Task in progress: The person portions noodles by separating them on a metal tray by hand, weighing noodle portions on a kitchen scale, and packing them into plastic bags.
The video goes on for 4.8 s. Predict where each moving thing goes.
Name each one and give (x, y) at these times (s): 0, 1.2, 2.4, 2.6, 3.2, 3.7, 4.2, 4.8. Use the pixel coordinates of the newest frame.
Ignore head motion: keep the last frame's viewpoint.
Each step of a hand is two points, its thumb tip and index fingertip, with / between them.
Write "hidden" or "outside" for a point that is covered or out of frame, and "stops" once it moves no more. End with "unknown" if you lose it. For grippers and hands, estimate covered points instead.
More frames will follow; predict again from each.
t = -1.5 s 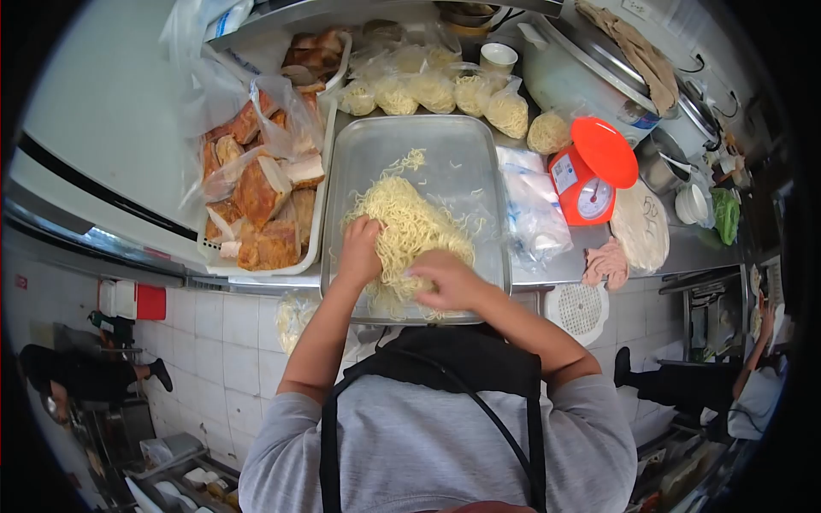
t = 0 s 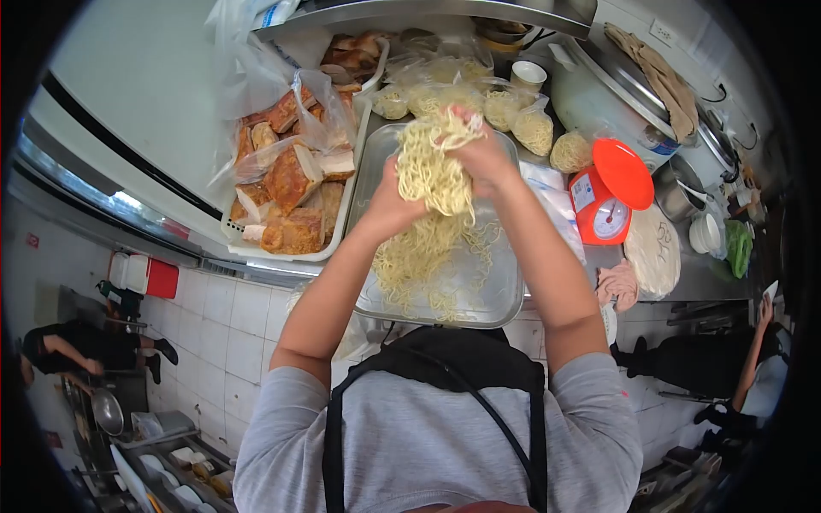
pile of yellow noodles: (434, 186) (430, 216) (442, 223) (444, 222) (423, 190) (424, 162) (425, 218) (427, 140)
left hand: (444, 197)/(413, 156) (433, 218)/(421, 204) (426, 194)/(407, 177) (429, 202)/(402, 184) (399, 140)/(396, 126) outside (426, 158)/(400, 143) (399, 139)/(398, 110)
right hand: (436, 144)/(438, 113) (441, 249)/(436, 238) (543, 408)/(550, 395) (546, 372)/(548, 362) (455, 207)/(459, 190) (490, 257)/(491, 251) (452, 243)/(452, 217) (426, 38)/(425, 29)

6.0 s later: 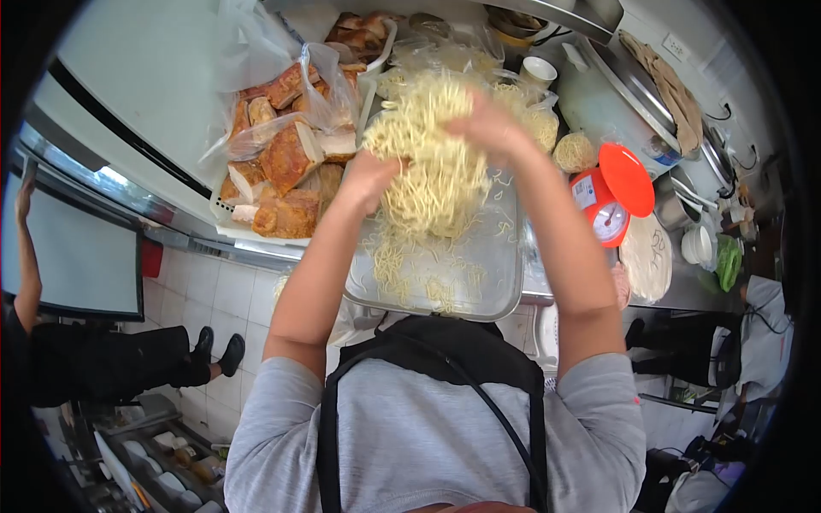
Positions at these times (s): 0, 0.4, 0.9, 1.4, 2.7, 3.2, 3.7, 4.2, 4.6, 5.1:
pile of yellow noodles: (430, 156) (460, 145) (456, 196) (476, 158) (447, 200) (458, 174) (447, 213) stops
left hand: (407, 161)/(405, 144) (406, 223)/(401, 202) (405, 250)/(409, 231) (400, 234)/(396, 215) (390, 250)/(383, 229) (391, 189)/(385, 178) (429, 249)/(405, 227) (261, 323)/(260, 323) (313, 323)/(299, 314) (315, 330)/(295, 320)
right hand: (442, 123)/(452, 96) outside (456, 164)/(453, 152) (514, 22)/(514, 12) (454, 159)/(455, 153) (496, 12)/(479, 16) (506, 187)/(490, 145) (308, 322)/(306, 320) (331, 265)/(335, 266) (304, 292)/(301, 270)

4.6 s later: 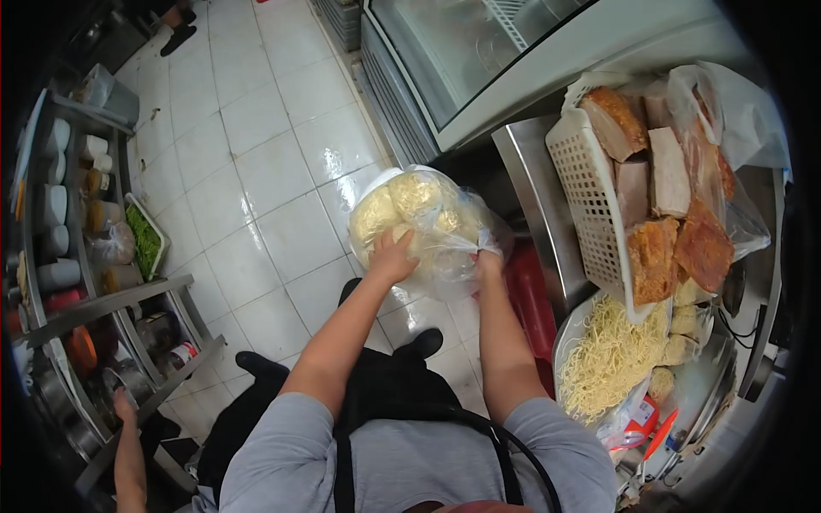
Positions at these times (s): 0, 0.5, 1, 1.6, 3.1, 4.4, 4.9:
large clear bag of noodles: (426, 228) (419, 226) (423, 225) (427, 231) (526, 371) stops
pink cloth: hidden hidden hidden hidden (610, 468) (626, 510) (626, 510)
small clear plastic bag: hidden hidden hidden hidden hidden (633, 424) (625, 463)
left hand: (416, 262)/(408, 232) (404, 266)/(400, 235) (399, 260)/(397, 233) (412, 258)/(406, 230) (619, 385)/(652, 351) (627, 444)/(632, 441) (627, 434)/(639, 424)
right hand: (484, 231)/(480, 232) (429, 214)/(453, 195) (461, 212)/(477, 205) (502, 367)/(497, 333) (597, 455)/(602, 459) (618, 422)/(618, 415) (641, 478)/(641, 474)

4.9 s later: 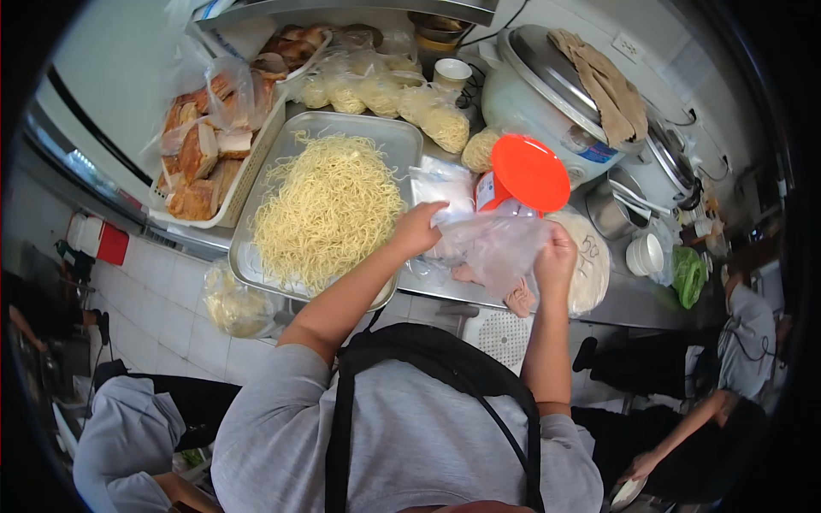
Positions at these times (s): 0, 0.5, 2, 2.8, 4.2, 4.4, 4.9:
pink cloth: (513, 294) (498, 268) (528, 296) (492, 267) (504, 278) stops
small clear plastic bag: (490, 246) (402, 203) (359, 227) (488, 230) (349, 205) (374, 214) (446, 220)
left hand: (445, 228)/(449, 206) (401, 212)/(399, 211) (403, 257)/(403, 208) (458, 203)/(482, 206) (338, 194)/(337, 196) (353, 208)/(352, 208) (470, 273)/(472, 270)
right hand: (540, 228)/(531, 226) (503, 272)/(510, 257) (412, 239)/(419, 249) (508, 282)/(506, 275) (376, 221)/(390, 233) (412, 212)/(421, 226) (472, 236)/(468, 219)

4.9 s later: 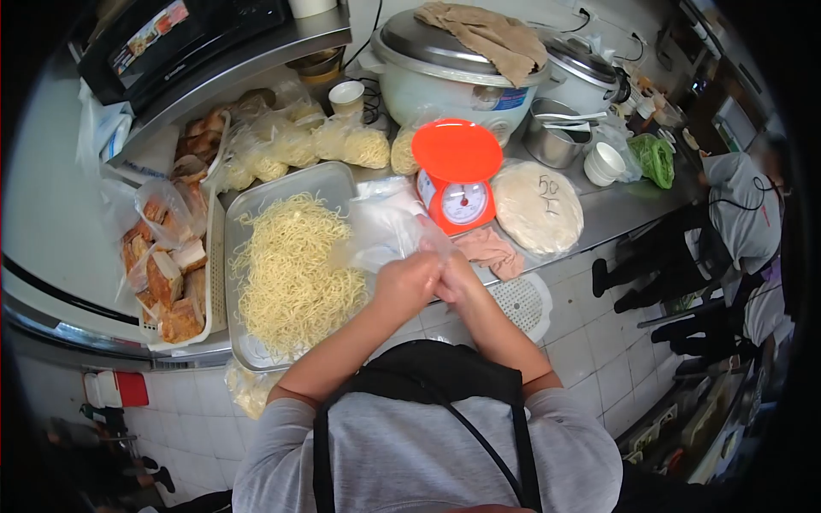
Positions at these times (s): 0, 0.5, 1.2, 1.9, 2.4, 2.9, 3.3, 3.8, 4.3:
small clear plastic bag: (395, 237) (533, 219) (513, 229) (526, 263) (507, 238) (299, 277) (261, 239) (220, 168) (293, 272)
red kitchen scale: (457, 174) (457, 174) (466, 188) stops
handful of yellow noodles: hidden hidden hidden hidden hidden hidden (239, 262) (200, 221) (276, 258)
left hand: (438, 272)/(439, 270) (477, 236)/(477, 230) (453, 185)/(445, 178) (408, 222)/(407, 221) (484, 319)/(474, 317) (269, 348)/(270, 347) (203, 341)/(206, 343) (205, 317)/(207, 319) (215, 315)/(217, 315)
right hand: (424, 239)/(415, 225) (558, 196)/(543, 180) (493, 211)/(504, 181) (514, 262)/(514, 246) (493, 207)/(514, 176) (284, 279)/(264, 250) (235, 233)/(231, 230) (181, 168)/(186, 146) (279, 262)/(271, 251)

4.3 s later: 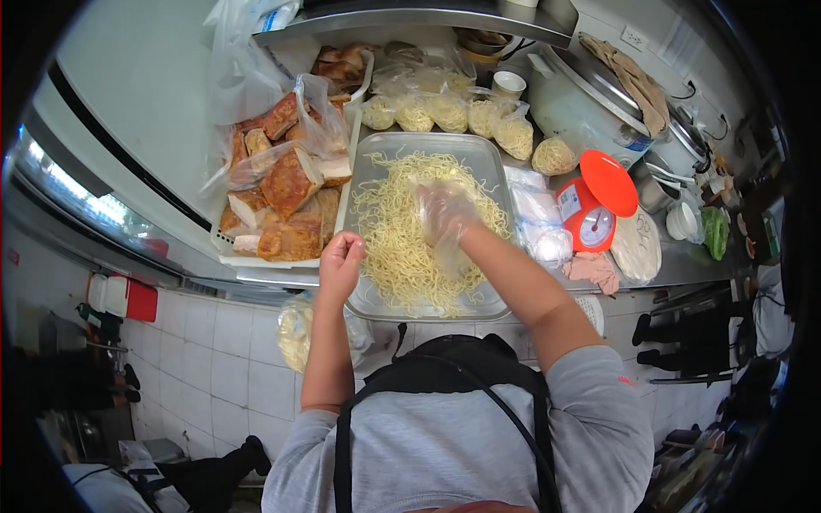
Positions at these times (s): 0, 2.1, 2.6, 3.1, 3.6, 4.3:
small clear plastic bag: (446, 224) hidden (628, 179) (637, 186) (643, 183) (644, 172)
handful of yellow noodles: (427, 205) hidden (607, 175) (611, 181) (610, 182) hidden

